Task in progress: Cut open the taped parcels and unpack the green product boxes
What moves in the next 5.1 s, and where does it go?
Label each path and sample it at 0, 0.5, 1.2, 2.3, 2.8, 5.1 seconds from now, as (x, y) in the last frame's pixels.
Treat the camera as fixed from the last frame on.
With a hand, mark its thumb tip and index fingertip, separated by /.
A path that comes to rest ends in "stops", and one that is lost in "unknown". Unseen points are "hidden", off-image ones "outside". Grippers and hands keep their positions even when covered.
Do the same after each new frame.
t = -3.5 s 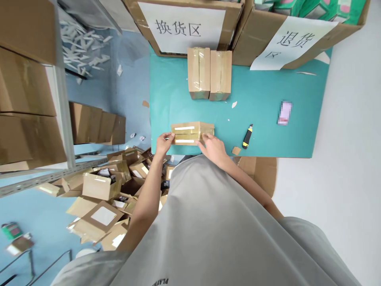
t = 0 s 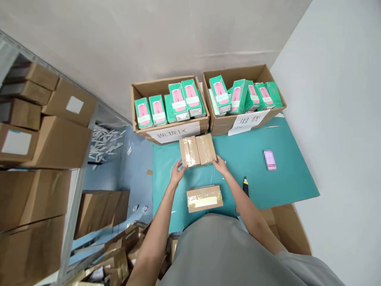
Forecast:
sealed taped cardboard parcel: (189, 152) (199, 149) (211, 145) stops
sealed taped cardboard parcel: (206, 149) (224, 146) stops
black and yellow utility knife: (246, 188) (246, 188) (246, 189) (192, 213) (187, 215) (229, 202)
right hand: (210, 158)/(212, 154) (228, 155)/(227, 154) (242, 188)/(246, 185) (201, 201)/(200, 194) (199, 205)/(200, 198) (232, 196)/(231, 197)

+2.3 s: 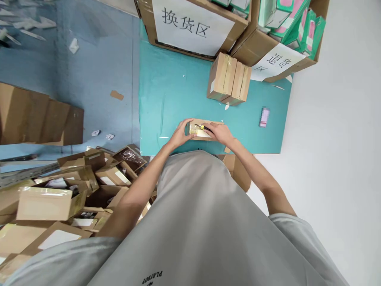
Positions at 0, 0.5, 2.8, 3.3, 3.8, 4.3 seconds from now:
small taped cardboard parcel with white labels: (203, 130) (203, 130) (206, 129) (199, 130) (193, 132) (213, 129)
black and yellow utility knife: (208, 129) (200, 130) (244, 129) (248, 129) (228, 136) (241, 124)
left hand: (196, 135)/(193, 120) (196, 136)/(194, 120) (197, 132)/(189, 118) (187, 131)/(180, 117) (177, 130)/(172, 118) (202, 129)/(200, 123)
right hand: (205, 129)/(202, 124) (200, 132)/(200, 128) (232, 133)/(229, 135) (237, 132)/(235, 131) (216, 130)/(214, 134) (230, 124)/(227, 121)

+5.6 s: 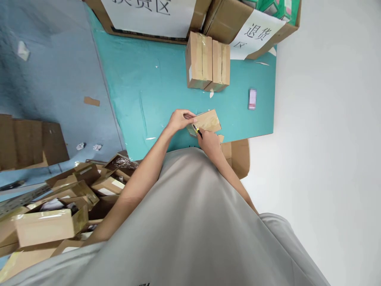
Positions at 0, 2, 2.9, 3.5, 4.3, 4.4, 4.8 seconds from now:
small taped cardboard parcel with white labels: (204, 123) (207, 120) (206, 121) (207, 122) (188, 129) (188, 128) (201, 122)
black and yellow utility knife: (199, 133) (224, 130) (219, 124) (221, 127) (208, 127) (207, 128) (221, 124)
left hand: (199, 121)/(195, 117) (212, 123)/(215, 120) (214, 125)/(216, 122) (214, 126)/(215, 124) (184, 139)/(178, 126) (185, 138)/(174, 125) (192, 127)/(186, 119)
right hand: (198, 133)/(199, 132) (223, 129)/(219, 128) (221, 126)/(218, 123) (222, 129)/(219, 129) (203, 119)/(205, 126) (203, 121)/(208, 128) (218, 119)/(220, 127)

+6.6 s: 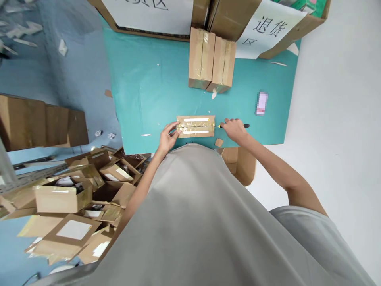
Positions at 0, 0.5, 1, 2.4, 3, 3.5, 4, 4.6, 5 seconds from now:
small taped cardboard parcel with white labels: (196, 126) (180, 126) (197, 119) (202, 124) (201, 123) (200, 125) (202, 122) stops
black and yellow utility knife: (232, 125) (209, 133) (214, 126) (178, 136) (210, 133) (217, 130) (223, 130) (229, 129) (225, 129)
left hand: (181, 130)/(179, 123) (159, 128)/(157, 122) (187, 127)/(186, 115) (191, 118)/(193, 115) (189, 126)/(191, 113) (184, 126)/(191, 115) (208, 130)/(214, 122) (209, 132)/(215, 125) (210, 133)/(216, 125)
right hand: (228, 127)/(224, 129) (203, 123)/(207, 129) (212, 118)/(217, 124) (194, 139)/(196, 134) (214, 133)/(217, 127) (216, 129)/(217, 122) unknown

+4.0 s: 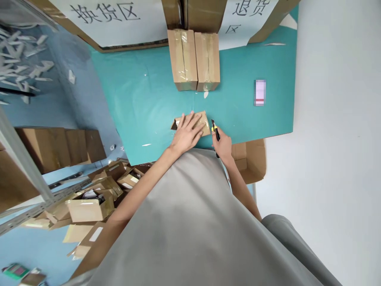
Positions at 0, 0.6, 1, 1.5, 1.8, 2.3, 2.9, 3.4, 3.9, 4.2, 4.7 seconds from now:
small taped cardboard parcel with white labels: (193, 125) (193, 125) (193, 125) (193, 124) (195, 127) (195, 129) (195, 128) (193, 128) (195, 127) (193, 125) (204, 126)
black and yellow utility knife: (211, 131) (213, 132) (212, 132) (210, 128) (211, 135) (211, 135) (214, 136) (229, 123) (228, 127) stops
left hand: (200, 132)/(206, 123) (203, 134)/(208, 125) (203, 135)/(208, 125) (204, 135)/(208, 124) (205, 137)/(209, 126) (203, 135)/(209, 130) (203, 133)/(207, 128) (183, 127)/(175, 113) (191, 134)/(181, 116) (182, 126)/(170, 113) (181, 118)/(189, 126)

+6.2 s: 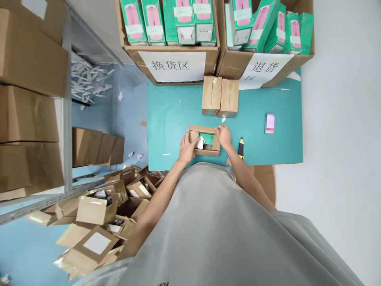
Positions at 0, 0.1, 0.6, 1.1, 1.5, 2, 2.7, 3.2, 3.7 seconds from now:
crumpled white packing paper: (201, 143) (201, 143) (201, 143) (200, 140) (201, 138) (167, 130) (180, 144) stops
left hand: (193, 152)/(198, 138) (194, 152)/(199, 140) (192, 151)/(188, 138) (202, 146)/(196, 133) (201, 142)/(200, 138) (174, 132)/(166, 127) (199, 142)/(201, 136) (198, 140)/(201, 135) (195, 144)/(200, 135)
right hand: (217, 128)/(216, 129) (216, 131)/(214, 130) (217, 142)/(216, 137) (211, 144)/(209, 142) (214, 145)/(213, 139) (211, 144)/(209, 143) (225, 147)/(223, 145) (216, 141)/(212, 139) (214, 145)/(210, 135)

